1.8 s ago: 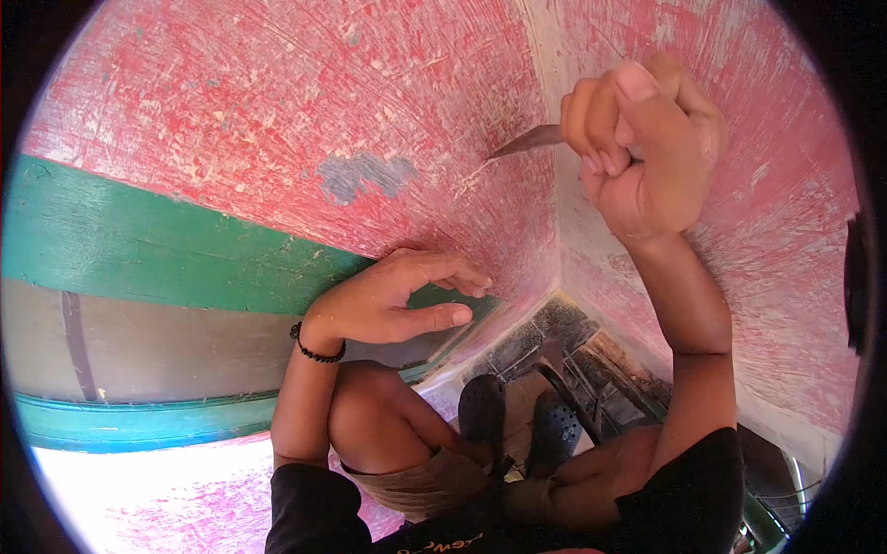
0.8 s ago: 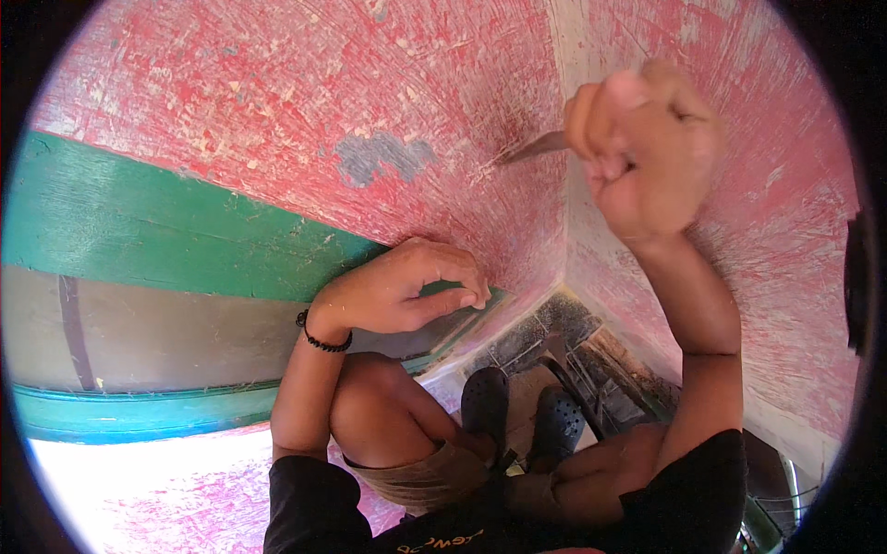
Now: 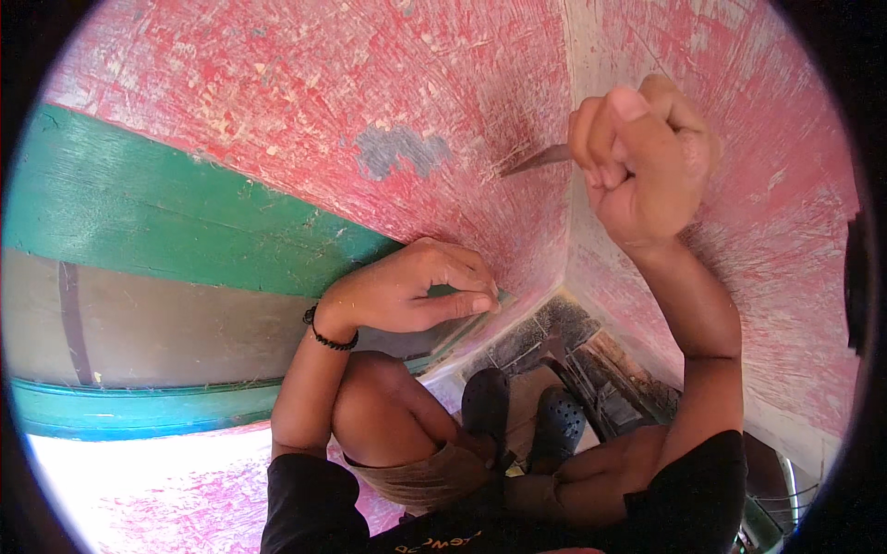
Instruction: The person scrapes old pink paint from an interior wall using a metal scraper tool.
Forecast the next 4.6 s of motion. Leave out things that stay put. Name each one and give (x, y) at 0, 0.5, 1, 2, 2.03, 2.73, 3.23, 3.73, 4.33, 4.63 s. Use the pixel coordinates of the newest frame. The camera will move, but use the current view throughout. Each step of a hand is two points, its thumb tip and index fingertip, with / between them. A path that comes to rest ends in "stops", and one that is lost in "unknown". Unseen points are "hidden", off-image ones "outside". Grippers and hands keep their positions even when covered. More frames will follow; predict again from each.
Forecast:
metal scraper with wooden handle: (557, 154) (561, 149) (568, 148) (572, 139) (571, 143) (553, 144) (542, 120) (482, 132) (317, 340) (245, 198)
left hand: (486, 312)/(490, 311) (486, 315)/(498, 292) (484, 315)/(500, 290) (487, 310)/(498, 287) (487, 309)/(497, 285) (485, 309)/(499, 285) (484, 320)/(500, 293) (508, 289)/(525, 215) (348, 298)/(437, 123) (221, 199)/(243, 127)
right hand: (630, 85)/(642, 151) (656, 81)/(656, 144) (655, 95)/(666, 159) (668, 75)/(671, 141) (664, 77)/(668, 142) (603, 85)/(625, 155) (621, 26)/(652, 117) outside/(558, 80) outside/(610, 495) (403, 371)/(387, 349)

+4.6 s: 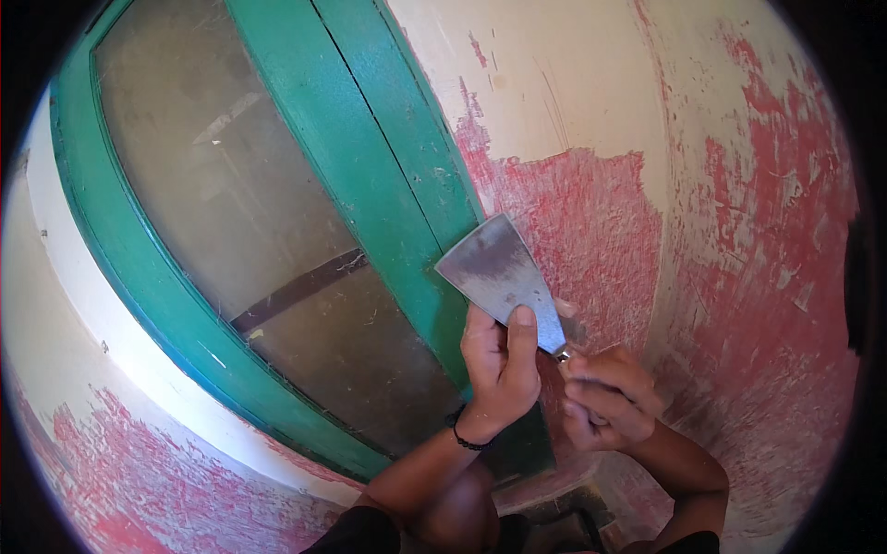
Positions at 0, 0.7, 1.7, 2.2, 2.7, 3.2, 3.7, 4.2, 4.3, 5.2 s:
metal scraper with wooden handle: (536, 316) (486, 234) (499, 226) (489, 195) (500, 219) (500, 218) (502, 215) (470, 230) (446, 206) (470, 217)
left hand: (525, 310)/(530, 283) (468, 203)/(458, 188) (478, 182)/(461, 154) (466, 168)/(450, 136) (473, 176)/(452, 145) (470, 167)/(449, 141) (471, 162)/(449, 131) (438, 184)/(424, 160) (423, 172)/(412, 151) (446, 175)/(432, 148)
right hand: (571, 405)/(574, 390) (528, 340)/(516, 262) (535, 352)/(519, 256) (524, 332)/(511, 233) (529, 347)/(513, 246) (523, 354)/(510, 245) (523, 348)/(510, 241) (506, 359)/(483, 254) (489, 346)/(466, 237) (498, 362)/(485, 248)

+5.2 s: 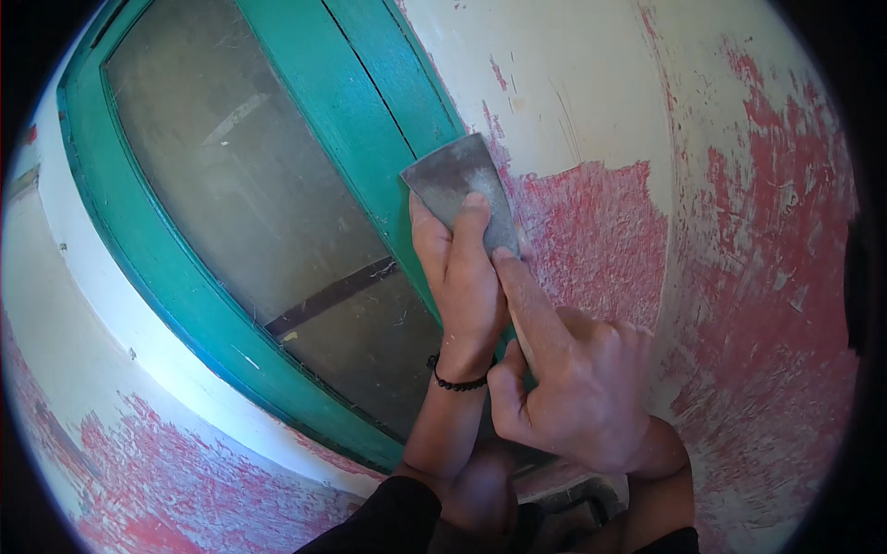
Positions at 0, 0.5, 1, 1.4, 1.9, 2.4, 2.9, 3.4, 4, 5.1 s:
metal scraper with wooden handle: (496, 230) (508, 222) (511, 213) (512, 210) (526, 213) (533, 202) (531, 196) (530, 192) (530, 218) (526, 212)
left hand: (473, 189)/(457, 162) (486, 187)/(466, 149) (488, 182)/(458, 141) (494, 178)/(464, 137) (496, 176)/(468, 138) (505, 172)/(494, 146) (503, 163)/(497, 144) (504, 161)/(499, 144) (501, 174)/(493, 155) (498, 172)/(485, 137)
right hand: (521, 359)/(511, 260) (549, 348)/(530, 252) (549, 345)/(533, 250) (555, 340)/(540, 244) (566, 340)/(548, 250) (572, 328)/(555, 241) (571, 327)/(548, 240) (568, 316)/(547, 229) (566, 344)/(545, 257) (554, 340)/(540, 250)

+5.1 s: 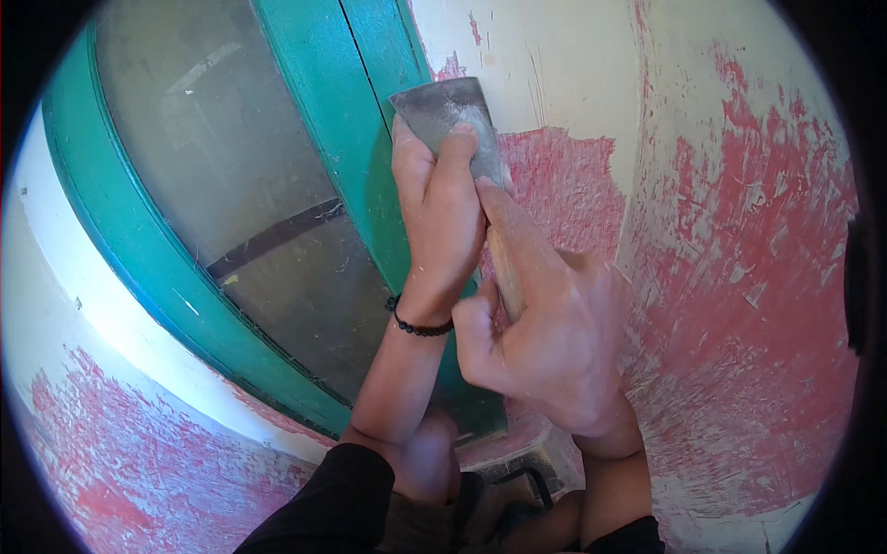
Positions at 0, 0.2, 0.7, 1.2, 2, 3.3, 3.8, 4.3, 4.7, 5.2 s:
metal scraper with wooden handle: (482, 161) (478, 142) (480, 159) (485, 169) (489, 144) (484, 129) (492, 129) (481, 121) (520, 232) (580, 348)
left hand: (459, 120)/(451, 87) (462, 114)/(456, 85) (465, 124)/(458, 95) (467, 130)/(463, 103) (468, 109)/(465, 90) (463, 97)/(461, 74) (466, 96)/(465, 74) (466, 94)/(465, 72) (506, 214)/(502, 196) (551, 445)/(550, 424)
right hand: (500, 291)/(492, 199) (502, 274)/(496, 179) (486, 291)/(490, 188) (504, 296)/(497, 203) (508, 278)/(499, 182) (518, 259)/(504, 168) (519, 261)/(506, 172) (512, 259)/(500, 168) (547, 322)/(542, 250) (623, 372)/(610, 354)

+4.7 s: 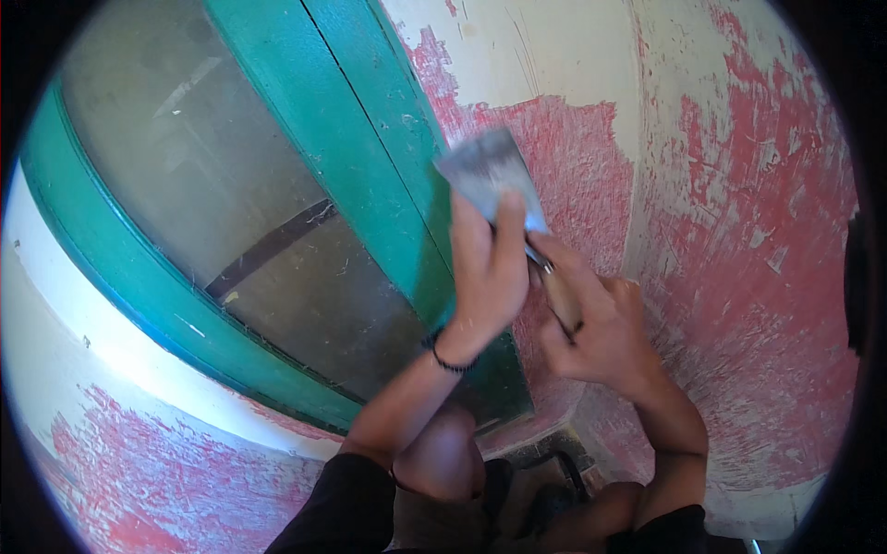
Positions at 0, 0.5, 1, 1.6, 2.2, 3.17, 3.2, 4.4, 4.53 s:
metal scraper with wooden handle: (525, 215) (599, 328) (601, 280) (719, 181) hidden hidden hidden hidden hidden
left hand: (509, 197)/(503, 178) (577, 430)/(575, 408) (602, 399)/(573, 412) (626, 343)/(625, 362) unknown
right hand: (564, 308)/(551, 232) (645, 350)/(631, 332) (643, 297)/(644, 290) (781, 232)/(775, 235) unknown

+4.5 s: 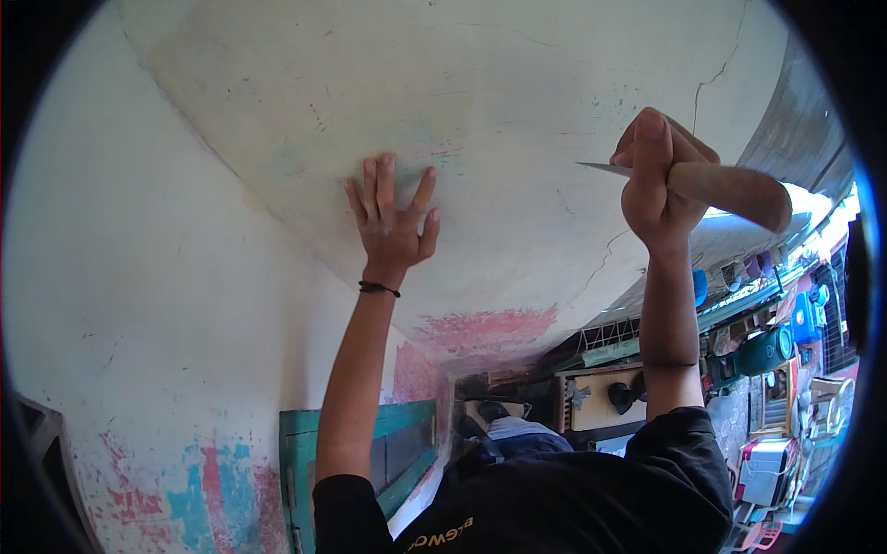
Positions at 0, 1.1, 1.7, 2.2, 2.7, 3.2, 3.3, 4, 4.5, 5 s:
metal scraper with wooden handle: (651, 175) (611, 192) (593, 185) (602, 188) (624, 198) (606, 208) (613, 198) (634, 203) (625, 198) (612, 191)
right hand: (645, 105)/(625, 161) (593, 140)/(605, 181) (575, 137)/(597, 180) (593, 141)/(607, 182) (620, 150)/(618, 187) (602, 160)/(607, 196) (615, 155)/(615, 193) (628, 164)/(619, 194) (633, 157)/(623, 191) (602, 151)/(611, 188)

